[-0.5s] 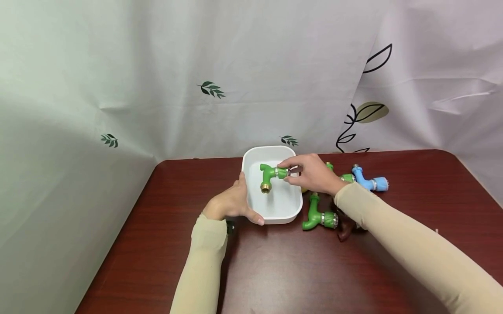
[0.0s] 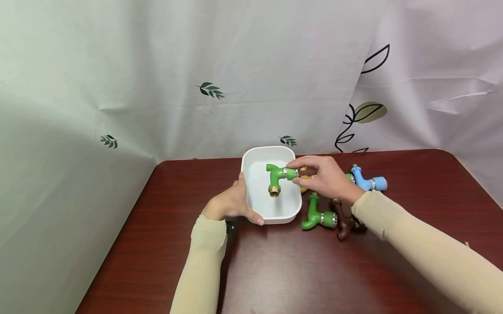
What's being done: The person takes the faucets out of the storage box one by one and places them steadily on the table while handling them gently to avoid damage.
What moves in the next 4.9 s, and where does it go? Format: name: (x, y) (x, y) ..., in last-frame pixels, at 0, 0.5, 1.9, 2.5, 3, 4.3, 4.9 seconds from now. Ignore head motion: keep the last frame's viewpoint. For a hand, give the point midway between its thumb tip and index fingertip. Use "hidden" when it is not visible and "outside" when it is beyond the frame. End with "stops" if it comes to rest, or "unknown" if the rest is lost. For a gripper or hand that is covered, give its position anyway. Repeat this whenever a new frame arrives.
green plastic faucet: (280, 175) (295, 176) (333, 181) (356, 181) (373, 189) (388, 217) (386, 221)
right hand: (288, 175) (305, 176) (340, 184) (369, 184) (388, 188) (405, 210) (399, 216)

